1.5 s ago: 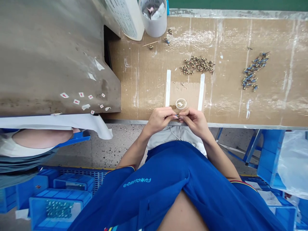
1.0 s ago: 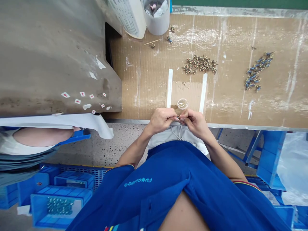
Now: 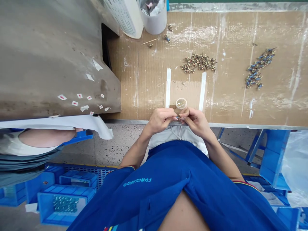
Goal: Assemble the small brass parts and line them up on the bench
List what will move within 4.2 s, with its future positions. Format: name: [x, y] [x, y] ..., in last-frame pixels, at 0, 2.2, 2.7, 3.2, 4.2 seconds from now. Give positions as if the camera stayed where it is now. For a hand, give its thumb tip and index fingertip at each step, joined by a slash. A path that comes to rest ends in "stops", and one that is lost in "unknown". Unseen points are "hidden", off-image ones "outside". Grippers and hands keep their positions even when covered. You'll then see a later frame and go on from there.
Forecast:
small blue-tipped pin: hidden hidden [143, 132] [168, 110] [169, 112]
right hand: [179, 116]/[182, 121] [268, 92]/[262, 93] [262, 97]/[263, 95] [262, 97]/[263, 93] [276, 92]/[273, 92]

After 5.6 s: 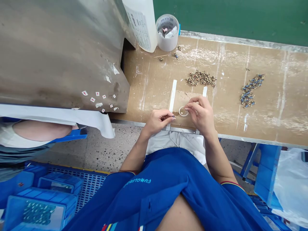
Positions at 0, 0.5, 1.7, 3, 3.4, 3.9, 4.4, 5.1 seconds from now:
small blue-tipped pin: [174, 117] [175, 118] [175, 120] [175, 122] [176, 123] stops
small round brass cap: hidden hidden hidden [204, 100] [179, 123] [179, 123] stops
thin wooden toothpick: [184, 109] [185, 112] [181, 116] hidden hidden hidden hidden hidden
left hand: [177, 118]/[173, 121] [178, 119]/[173, 123] [176, 120]/[174, 122] [176, 121]/[171, 125] [177, 124]/[173, 127] [177, 124]/[173, 127] [178, 124]/[175, 126] [175, 124]/[172, 128]
right hand: [185, 106]/[183, 110] [189, 109]/[187, 111] [187, 113]/[184, 115] [204, 97]/[205, 99] [179, 122]/[180, 122] [178, 123]/[178, 124] [177, 123]/[179, 126] [178, 126]/[180, 129]

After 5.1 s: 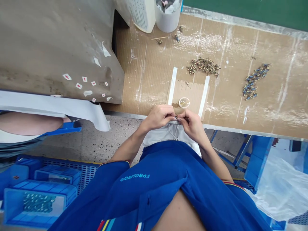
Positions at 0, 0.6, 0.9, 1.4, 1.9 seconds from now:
left hand: [175, 117]/[171, 120] [180, 117]/[176, 118] [178, 114]/[176, 118] [177, 115]/[174, 121] [179, 115]/[177, 117]

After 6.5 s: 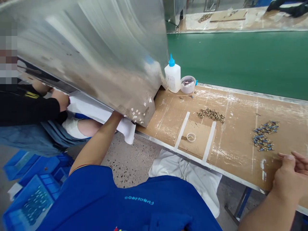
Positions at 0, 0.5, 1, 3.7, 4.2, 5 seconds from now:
small blue-tipped pin: hidden hidden hidden hidden [118, 119] [181, 132]
right hand: [281, 153]/[291, 156] [280, 154]/[285, 155] [286, 157]/[289, 156] [279, 155]/[281, 155] unknown

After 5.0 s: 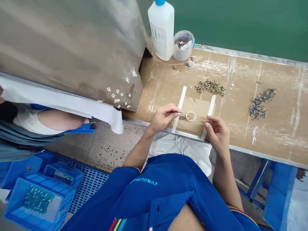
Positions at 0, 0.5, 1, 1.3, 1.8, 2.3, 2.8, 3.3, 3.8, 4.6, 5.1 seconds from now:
small blue-tipped pin: [180, 113] [182, 117] [183, 118] [184, 119] [183, 120] [183, 120] [183, 120] [182, 119] [184, 125] [189, 129] [188, 129]
small round brass cap: hidden hidden hidden hidden hidden hidden hidden hidden [212, 91] [192, 128] [190, 129]
thin wooden toothpick: hidden [190, 115] [193, 114] [190, 117] [187, 118] [186, 118] [198, 115] hidden hidden hidden hidden
left hand: [181, 115]/[181, 116] [183, 119]/[182, 119] [183, 120]/[183, 120] [183, 121]/[183, 122] [184, 121]/[183, 122] [184, 121]/[183, 123] [183, 121]/[182, 122] [182, 120]/[181, 121] [185, 126]/[184, 127] [190, 128]/[187, 130] [189, 129]/[186, 131]
right hand: [206, 123]/[207, 119] [192, 116]/[189, 117] [197, 114]/[195, 116] [194, 116]/[192, 117] [189, 117]/[188, 120] [189, 117]/[187, 121] [200, 115]/[197, 117] [202, 94]/[201, 92] [211, 94]/[209, 95] [193, 127]/[192, 127] [189, 129]/[190, 131]

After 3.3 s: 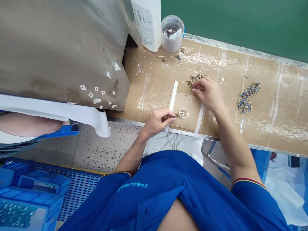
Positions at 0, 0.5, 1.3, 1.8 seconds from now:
small blue-tipped pin: [175, 117] [178, 124] [183, 127] [182, 127]
small round brass cap: hidden [204, 87] [186, 126] [184, 127]
left hand: [175, 118]/[174, 119] [179, 124]/[177, 125] [183, 126]/[180, 128] [182, 127]/[179, 129]
right hand: [194, 89]/[193, 88] [203, 90]/[202, 90] [187, 126]/[185, 124] [183, 127]/[183, 128]

